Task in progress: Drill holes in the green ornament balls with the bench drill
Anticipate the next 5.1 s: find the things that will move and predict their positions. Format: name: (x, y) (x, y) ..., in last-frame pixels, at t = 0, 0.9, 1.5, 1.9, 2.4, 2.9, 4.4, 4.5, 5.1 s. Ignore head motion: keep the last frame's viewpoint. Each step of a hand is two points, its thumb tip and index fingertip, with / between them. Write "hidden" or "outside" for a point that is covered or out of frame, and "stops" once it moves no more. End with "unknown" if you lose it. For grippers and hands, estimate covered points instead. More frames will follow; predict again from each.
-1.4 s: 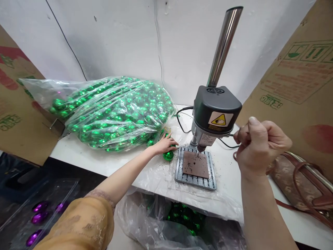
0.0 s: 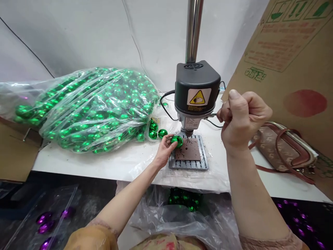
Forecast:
green ornament ball: (177, 142) (186, 144) (186, 146) (187, 145) (187, 145) (188, 145) hidden hidden hidden
green ornament ball: (162, 134) (162, 134) (162, 134) (162, 134) (162, 134) (162, 134) (174, 138) (178, 142) (185, 144)
bench drill feed lever: (221, 114) (224, 113) (222, 113) (221, 115) (219, 120) (217, 123) (222, 112) stops
left hand: (177, 141)/(173, 136) (190, 148)/(187, 137) (192, 150)/(188, 140) (193, 150)/(187, 140) (192, 150)/(187, 140) (192, 151)/(187, 140) (174, 135)/(175, 131) (180, 141)/(178, 135) (189, 149)/(186, 139)
right hand: (232, 92)/(235, 116) (234, 92)/(235, 116) (233, 93)/(237, 116) (231, 98)/(237, 122) (229, 116)/(236, 134) (223, 128)/(230, 144) (230, 90)/(236, 114) stops

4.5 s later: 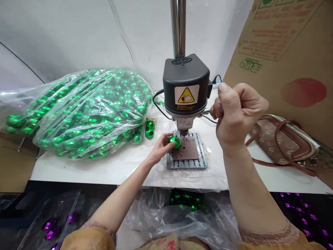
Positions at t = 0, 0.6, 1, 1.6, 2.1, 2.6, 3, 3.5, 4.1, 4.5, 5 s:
green ornament ball: (175, 142) (182, 144) (184, 145) (185, 144) (185, 145) (184, 144) (194, 202) hidden hidden hidden hidden
green ornament ball: (149, 134) (149, 134) (149, 134) (149, 134) (149, 134) (149, 134) (149, 134) (148, 132) (172, 140) (180, 143) (185, 144)
bench drill feed lever: (214, 111) (215, 112) (214, 112) (212, 118) (212, 121) (213, 116) (213, 111) stops
left hand: (176, 141)/(174, 135) (186, 148)/(183, 138) (189, 150)/(184, 138) (189, 150)/(184, 139) (189, 150)/(184, 139) (190, 149)/(184, 138) (200, 223)/(202, 202) (150, 134)/(155, 133) (174, 140)/(172, 132) (183, 145)/(178, 137) (189, 150)/(183, 139)
right hand: (221, 85)/(229, 112) (222, 86)/(230, 113) (221, 91)/(228, 116) (221, 115)/(231, 134) (217, 124)/(228, 142) (219, 108)/(228, 131) (220, 89)/(229, 113) (222, 88)/(227, 113) (221, 87)/(230, 113) stops

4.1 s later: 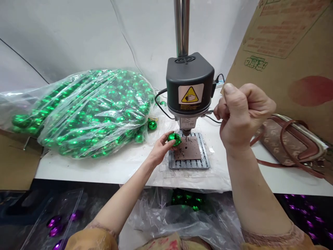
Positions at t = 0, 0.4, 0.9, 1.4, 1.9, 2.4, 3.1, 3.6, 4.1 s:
green ornament ball: (175, 140) (183, 143) (188, 144) (187, 144) (188, 144) (186, 144) hidden hidden hidden
green ornament ball: (152, 126) (152, 126) (152, 126) (152, 126) (152, 126) (152, 126) (151, 125) (172, 140) (181, 142)
bench drill feed lever: (218, 111) (219, 111) (219, 112) (217, 117) (216, 120) (218, 109) stops
left hand: (176, 139)/(174, 132) (185, 145)/(180, 137) (191, 150)/(185, 139) (191, 151)/(185, 139) (191, 150)/(185, 138) (190, 149)/(183, 139) (155, 129)/(157, 124) (172, 141)/(173, 133) (182, 142)/(179, 136)
right hand: (227, 86)/(235, 113) (229, 85)/(235, 113) (227, 88)/(234, 114) (226, 115)/(235, 135) (222, 124)/(232, 142) (223, 84)/(233, 112) (227, 82)/(230, 108) (228, 83)/(233, 110) (229, 84)/(236, 112)

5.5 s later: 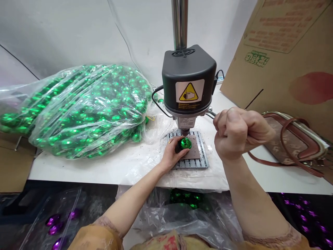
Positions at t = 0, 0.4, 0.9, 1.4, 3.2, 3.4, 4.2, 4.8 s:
green ornament ball: (185, 144) (185, 144) (186, 144) (192, 186) hidden hidden hidden hidden
green ornament ball: hidden hidden hidden hidden hidden hidden (172, 139) (182, 140)
bench drill feed lever: (217, 117) (216, 119) (217, 121) (217, 103) (220, 103) (219, 102) (220, 103) (222, 104)
left hand: (188, 148)/(185, 137) (188, 149)/(184, 137) (188, 149)/(184, 138) (202, 188)/(196, 174) unknown
right hand: (230, 112)/(238, 135) (225, 122)/(235, 141) (224, 124)/(231, 145) (221, 63)/(234, 89) (226, 53)/(235, 90) (223, 61)/(233, 91) (225, 58)/(233, 90) (225, 51)/(233, 90)

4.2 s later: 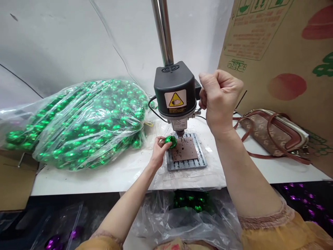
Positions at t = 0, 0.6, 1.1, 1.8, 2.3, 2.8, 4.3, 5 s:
green ornament ball: (171, 142) (180, 143) (183, 146) (183, 145) (183, 145) (183, 146) hidden hidden
clear plastic bag of green balls: (86, 124) (86, 124) (86, 124) (86, 124) (86, 124) (86, 124) (82, 126) (79, 120)
bench drill feed lever: (203, 106) (204, 106) (204, 106) (204, 115) (203, 119) (204, 120) (200, 110) (200, 108)
left hand: (172, 141)/(165, 138) (182, 146)/(177, 137) (188, 151)/(182, 140) (187, 150)/(181, 141) (187, 150)/(181, 141) (188, 150)/(181, 140) (125, 144)/(120, 138) (85, 128)/(92, 134)
right hand: (200, 72)/(210, 95) (199, 68)/(211, 95) (200, 71)/(211, 95) (210, 101)/(217, 124) (210, 114)/(219, 133) (207, 123)/(217, 139) (200, 83)/(209, 103) (201, 83)/(208, 102)

